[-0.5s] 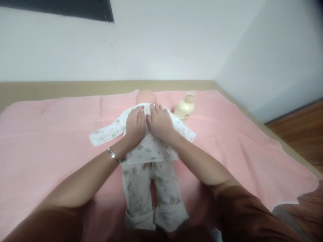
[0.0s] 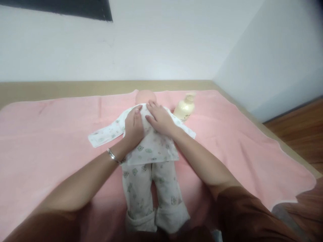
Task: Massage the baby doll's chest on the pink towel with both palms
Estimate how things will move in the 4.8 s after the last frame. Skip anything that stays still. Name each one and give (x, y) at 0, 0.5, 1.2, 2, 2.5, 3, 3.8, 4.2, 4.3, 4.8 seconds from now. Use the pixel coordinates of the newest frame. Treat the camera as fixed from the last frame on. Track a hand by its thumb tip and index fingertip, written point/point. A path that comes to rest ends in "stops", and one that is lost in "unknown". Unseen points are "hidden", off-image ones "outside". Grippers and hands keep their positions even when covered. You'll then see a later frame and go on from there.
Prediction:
left hand: (136, 109)/(144, 107) (138, 111)/(145, 107) (136, 110)/(143, 107) (138, 110)/(145, 107) (139, 107)/(146, 108) (167, 77)/(180, 86) (167, 78)/(185, 86) (129, 73)/(145, 82) (124, 75)/(141, 83) (134, 83)/(141, 88)
right hand: (146, 116)/(146, 106) (144, 122)/(136, 113) (143, 122)/(139, 111) (185, 80)/(173, 71) (181, 85)/(179, 99) (183, 98)/(180, 99) (184, 97)/(180, 86) (183, 98)/(182, 87) (183, 98)/(182, 87) (180, 96)/(184, 85)

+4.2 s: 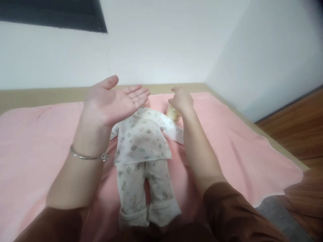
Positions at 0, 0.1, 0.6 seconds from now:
left hand: (119, 80)/(135, 87) (115, 82)/(132, 89) (124, 89)/(132, 93)

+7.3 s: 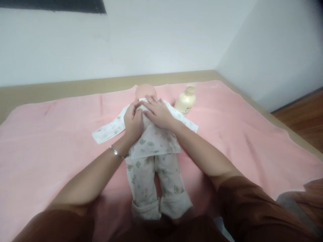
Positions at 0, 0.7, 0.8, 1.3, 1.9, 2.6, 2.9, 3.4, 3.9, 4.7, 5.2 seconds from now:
left hand: (139, 111)/(142, 103) (137, 111)/(140, 105) (136, 111)/(140, 105) (138, 112)/(139, 103) (137, 108)/(137, 101) (141, 107)/(142, 110) (148, 116)/(148, 107) (147, 118)/(148, 109) (142, 110)/(142, 109) (141, 110)/(139, 107) (144, 114)/(144, 108)
right hand: (144, 111)/(140, 103) (146, 113)/(150, 101) (143, 122)/(146, 106) (143, 114)/(140, 102) (147, 112)/(140, 105) (146, 114)/(148, 104) (150, 106)/(154, 102) (155, 106)/(156, 106) (149, 114)/(147, 112) (149, 110)/(153, 109) (149, 108)/(154, 110)

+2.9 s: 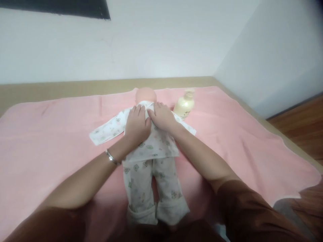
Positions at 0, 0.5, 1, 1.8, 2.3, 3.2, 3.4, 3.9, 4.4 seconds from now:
left hand: (148, 119)/(148, 110) (147, 121)/(148, 112) (142, 113)/(142, 112) (141, 113)/(139, 110) (144, 117)/(144, 111) (143, 116)/(144, 112) (140, 111)/(142, 114) (141, 114)/(143, 118) (147, 118)/(149, 120)
right hand: (150, 109)/(154, 105) (155, 109)/(155, 110) (149, 117)/(147, 115) (149, 113)/(153, 112) (149, 111)/(154, 113) (149, 111)/(153, 113) (148, 119)/(146, 116) (148, 115)/(152, 113) (151, 110)/(154, 112)

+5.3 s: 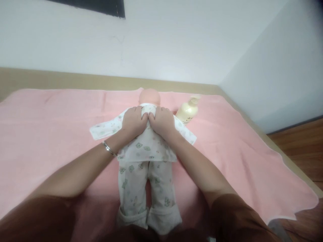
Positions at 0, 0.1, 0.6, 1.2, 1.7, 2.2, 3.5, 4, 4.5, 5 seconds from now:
left hand: (145, 113)/(144, 112) (145, 114)/(143, 112) (144, 113)/(142, 114) (145, 114)/(143, 116) (144, 117)/(146, 119) (146, 112)/(143, 113) (146, 117)/(147, 112) (150, 121)/(148, 112) (145, 113)/(145, 114) (146, 115)/(145, 114)
right hand: (153, 113)/(156, 115) (152, 113)/(156, 115) (153, 113)/(157, 115) (155, 117)/(154, 121) (151, 111)/(156, 116) (152, 120)/(149, 118) (152, 115)/(154, 113) (154, 112)/(157, 114) (152, 121)/(149, 120) (151, 112)/(156, 115)

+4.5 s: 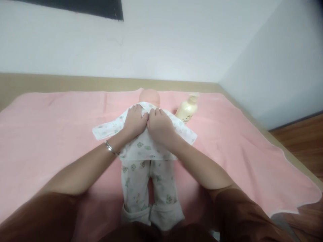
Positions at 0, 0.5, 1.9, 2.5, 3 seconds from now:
right hand: (152, 120)/(149, 119) (151, 111)/(156, 114) (151, 117)/(147, 111) (155, 114)/(150, 104) (152, 117)/(148, 105)

